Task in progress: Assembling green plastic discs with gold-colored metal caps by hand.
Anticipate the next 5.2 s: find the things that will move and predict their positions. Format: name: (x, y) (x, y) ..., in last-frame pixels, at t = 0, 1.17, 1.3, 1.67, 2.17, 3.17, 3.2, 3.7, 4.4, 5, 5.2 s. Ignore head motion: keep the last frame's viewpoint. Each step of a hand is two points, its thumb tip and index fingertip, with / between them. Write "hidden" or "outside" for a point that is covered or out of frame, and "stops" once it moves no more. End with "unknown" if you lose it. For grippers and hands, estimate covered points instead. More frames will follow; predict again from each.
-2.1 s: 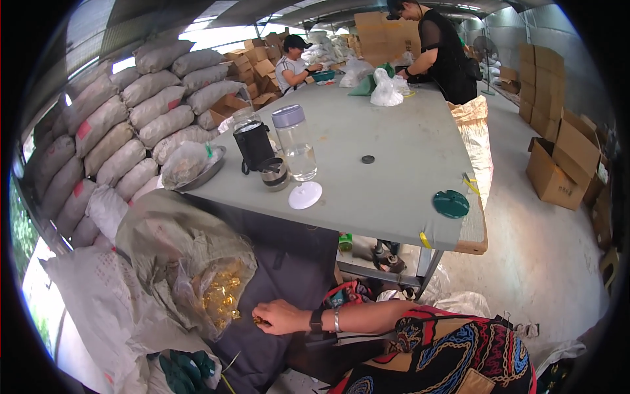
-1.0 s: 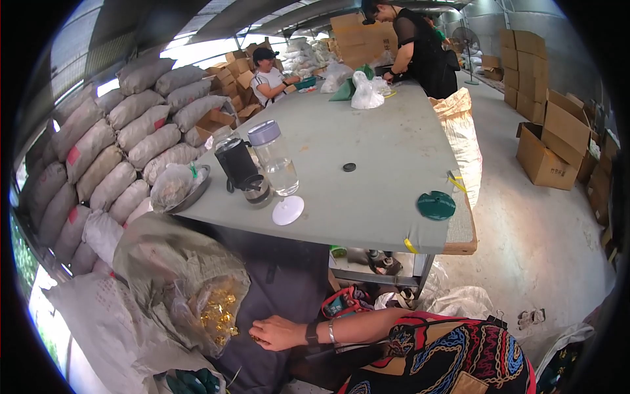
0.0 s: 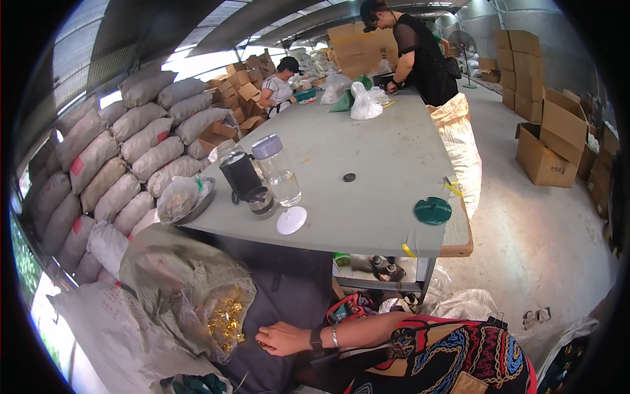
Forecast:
gold metal cap: hidden (266, 344) (266, 345) (264, 343) (264, 345) (265, 348) (265, 348) outside outside hidden hidden
right hand: (267, 347)/(266, 340) (269, 346)/(270, 340) (269, 348)/(269, 341) (268, 345)/(269, 339) (270, 348)/(268, 342) (271, 351)/(270, 345) (272, 351)/(270, 344) outside outside (248, 337)/(236, 330) (245, 336)/(235, 335)

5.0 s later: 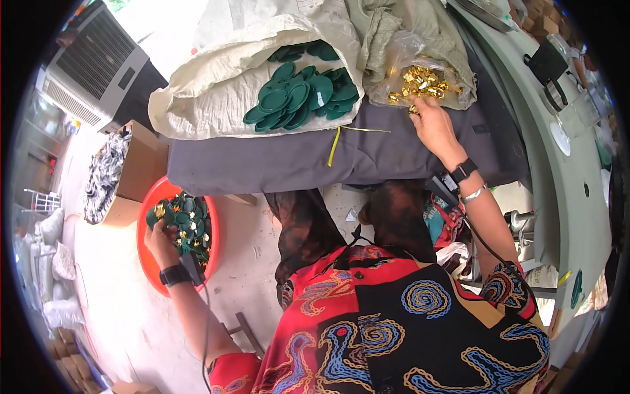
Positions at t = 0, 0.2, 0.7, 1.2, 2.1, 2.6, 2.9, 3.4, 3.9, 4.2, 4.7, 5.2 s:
green plastic disc: hidden hidden hidden hidden (238, 83) (294, 134) (293, 132) (295, 135) (307, 140) stops
left hand: (159, 218)/(162, 215) (166, 209)/(150, 204) (253, 118)/(254, 103) (250, 118)/(253, 105) (233, 94)/(233, 96) (299, 147)/(299, 147) (298, 146)/(298, 144) (298, 147)/(301, 144) (305, 149)/(308, 143) (303, 151)/(305, 140) stops
right hand: (413, 115)/(412, 99) (408, 112)/(402, 100) (404, 124)/(402, 114) (404, 119)/(404, 113) (404, 120)/(403, 114) (404, 122)/(404, 115) (404, 122)/(404, 114) (405, 119)/(404, 113) (408, 147)/(407, 139) (410, 140)/(412, 132) (403, 150)/(406, 135) (405, 149)/(409, 137)

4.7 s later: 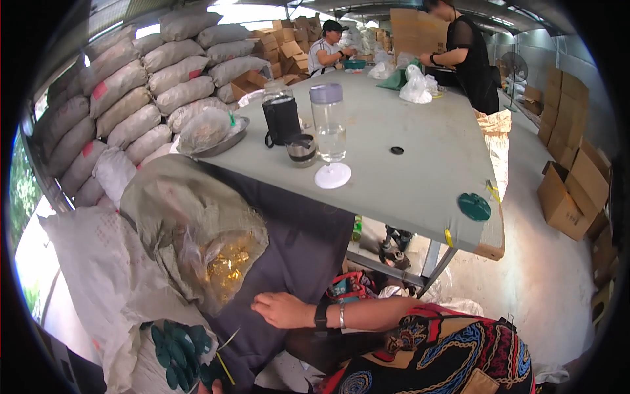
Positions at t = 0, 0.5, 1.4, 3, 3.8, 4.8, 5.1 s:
gold metal cap: hidden hidden hidden (253, 359) hidden hidden (208, 385)
green plastic disc: (211, 374) (211, 374) (211, 374) (242, 365) (250, 370) (244, 360) (208, 392)
left hand: (217, 382)/(214, 376) (216, 379)/(214, 376) (217, 381)/(212, 375) (252, 369)/(254, 364) (263, 371)/(259, 369) (263, 364)/(257, 365) outside/(212, 391)
right hand: (267, 317)/(257, 307) (266, 317)/(258, 308) (266, 318)/(255, 308) (258, 362)/(245, 356) (262, 370)/(267, 363) (259, 361)/(257, 355) (257, 318)/(249, 313)

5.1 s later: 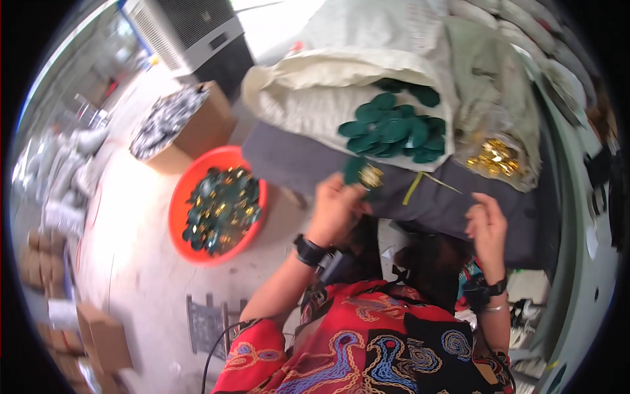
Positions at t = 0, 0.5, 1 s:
left hand: (360, 186)/(364, 181) (239, 143)/(210, 115) unknown
right hand: (474, 208)/(472, 197) (484, 184)/(481, 182) (467, 188)/(469, 185)

